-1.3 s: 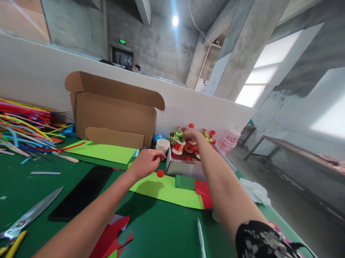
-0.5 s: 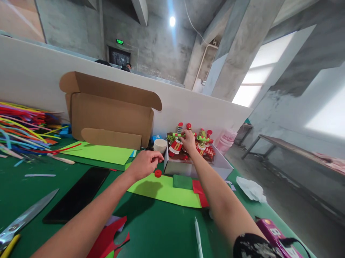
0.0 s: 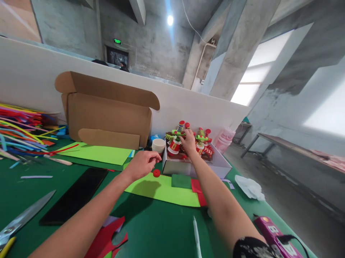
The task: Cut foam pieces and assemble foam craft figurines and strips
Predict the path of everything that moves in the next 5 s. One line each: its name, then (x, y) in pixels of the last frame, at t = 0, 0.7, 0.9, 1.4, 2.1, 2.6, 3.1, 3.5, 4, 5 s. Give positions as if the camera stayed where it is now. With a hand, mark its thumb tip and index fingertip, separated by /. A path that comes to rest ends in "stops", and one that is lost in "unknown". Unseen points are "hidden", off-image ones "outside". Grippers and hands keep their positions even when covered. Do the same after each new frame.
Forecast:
red cup figurine with green head and blue spring: (185, 140) (190, 135) (205, 125) (214, 124) (210, 124) (186, 127) (174, 137) (174, 137) (175, 137) (181, 134)
red cup figurine with orange head: (174, 144) (174, 144) (174, 144) (176, 141) (175, 135) (162, 115) (149, 117) (156, 125) (155, 128) (172, 148)
left hand: (155, 158)/(161, 163) (152, 152)/(158, 154) (165, 139)/(168, 140) (177, 144)/(177, 140) (174, 136)/(173, 135) (162, 118)/(155, 118) (150, 123)/(142, 122) (155, 129)/(148, 128) (154, 131)/(146, 131) (170, 146)/(171, 145)
right hand: (180, 136)/(180, 134) (194, 127)/(194, 124) (206, 121)/(205, 118) (215, 116)/(215, 112) (211, 116)/(211, 113) (189, 120)/(190, 118) (177, 132)/(178, 130) (178, 133)/(177, 131) (184, 130)/(184, 127) (186, 155)/(183, 155)

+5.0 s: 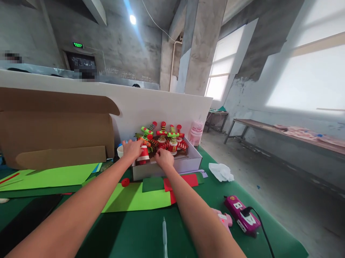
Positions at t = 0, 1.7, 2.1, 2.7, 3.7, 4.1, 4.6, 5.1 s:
left hand: (141, 148)/(141, 147) (141, 148)/(144, 149) (143, 148)/(145, 151) (140, 148)/(142, 151) (116, 182)/(124, 179) (121, 192)/(130, 190) (122, 194)/(128, 196) (122, 195)/(127, 198)

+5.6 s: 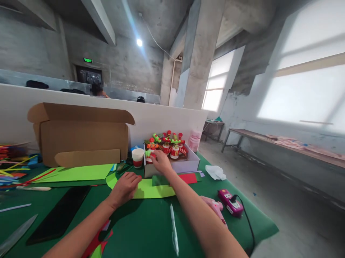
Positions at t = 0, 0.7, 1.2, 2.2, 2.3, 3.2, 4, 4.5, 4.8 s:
white pen: (174, 229) (174, 229) (174, 229) (174, 229) (174, 229) (174, 229) (174, 229) (173, 222) (176, 220)
left hand: (135, 181)/(141, 182) outside (120, 249)/(125, 252) (124, 250)/(126, 257) (125, 251)/outside (111, 252)/(128, 244) (114, 254)/outside outside outside
right hand: (150, 155)/(149, 153) (122, 216)/(123, 222) (128, 213)/(123, 215) (127, 213)/(124, 213) (127, 213)/(124, 214) (128, 210)/(125, 214) (127, 214)/(124, 214) (171, 224)/(180, 230) (183, 231)/(183, 230)

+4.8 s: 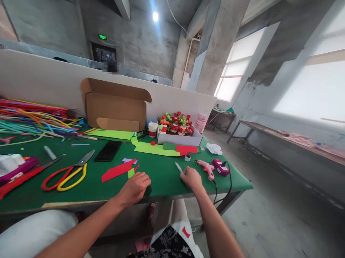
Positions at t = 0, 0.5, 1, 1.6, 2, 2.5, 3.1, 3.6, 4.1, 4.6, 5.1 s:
white pen: (179, 168) (192, 171) stops
long red foam offcut: (118, 171) (118, 171) (118, 170) (119, 171) (126, 164) (134, 166) (131, 163) (126, 159) (123, 167) stops
folded purple sheet: (127, 161) (127, 161) (127, 161) (127, 161) (147, 159) (150, 160) (147, 162) (148, 166) (141, 167) (139, 168) (142, 168)
small folded lime green strip: (131, 173) (131, 173) (130, 174) (132, 174) (152, 168) (175, 161) stops
left hand: (143, 183)/(146, 190) (114, 159)/(117, 160) (121, 167)/(119, 167) (119, 168)/(119, 166) (129, 159)/(127, 153) (135, 159)/(132, 157) (131, 159)/(129, 155) (123, 156)/(123, 154) (142, 173)/(139, 175) (140, 171)/(134, 174) (140, 165)/(134, 171)
right hand: (183, 174)/(183, 175) (161, 168)/(160, 171) (130, 173)/(132, 173) (129, 174)/(130, 172) (151, 167)/(147, 165) (142, 161)/(145, 153) (144, 161)/(147, 161) (148, 157)/(150, 161) (143, 159)/(143, 165) (140, 161)/(142, 162) (143, 165)/(144, 168)

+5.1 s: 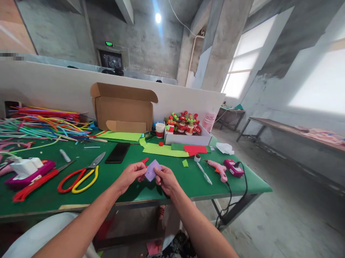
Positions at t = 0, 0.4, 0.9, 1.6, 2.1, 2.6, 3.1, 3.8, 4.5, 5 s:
folded purple sheet: (153, 171) (151, 170) (150, 172) (152, 167) (152, 170) (164, 193) (170, 191) (180, 168) (210, 151) (155, 185)
small folded lime green strip: (185, 163) (185, 163) (185, 163) (185, 163) (185, 163) (185, 163) (185, 163) hidden hidden (160, 167)
left hand: (150, 168)/(144, 173) (149, 167)/(143, 172) (145, 170)/(150, 170) (153, 170)/(153, 170) (142, 163)/(140, 168) (165, 192)/(160, 194) (161, 179)/(153, 186) (157, 182)/(149, 187) (158, 183)/(149, 188) (156, 173)/(156, 172)
right hand: (153, 167)/(154, 170) (155, 166)/(157, 171) (150, 166)/(154, 173) (151, 167)/(151, 172) (163, 165)/(163, 169) (166, 193)/(167, 187) (178, 184)/(179, 187) (183, 168)/(180, 161) (215, 149)/(214, 152) (161, 174)/(164, 171)

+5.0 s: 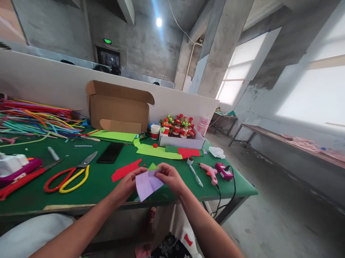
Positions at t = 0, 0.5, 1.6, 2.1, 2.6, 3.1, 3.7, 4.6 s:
folded purple sheet: (148, 184) (156, 169) (165, 167) stops
small folded lime green strip: (153, 168) (130, 155) (140, 166) (139, 163) (138, 164) (139, 165) (141, 164) (165, 167)
left hand: (149, 173)/(149, 173) (133, 157)/(126, 162) (140, 167)/(141, 170) (141, 166)/(139, 168) (141, 167)/(139, 169) (140, 166)/(139, 169) (137, 160)/(131, 164) (136, 137)/(133, 134)
right hand: (154, 175)/(157, 172) (162, 164)/(159, 158) (146, 161)/(141, 170) (138, 168)/(137, 168) (137, 169)/(136, 171) (137, 169)/(135, 170) (152, 167)/(151, 169) (172, 170)/(172, 171)

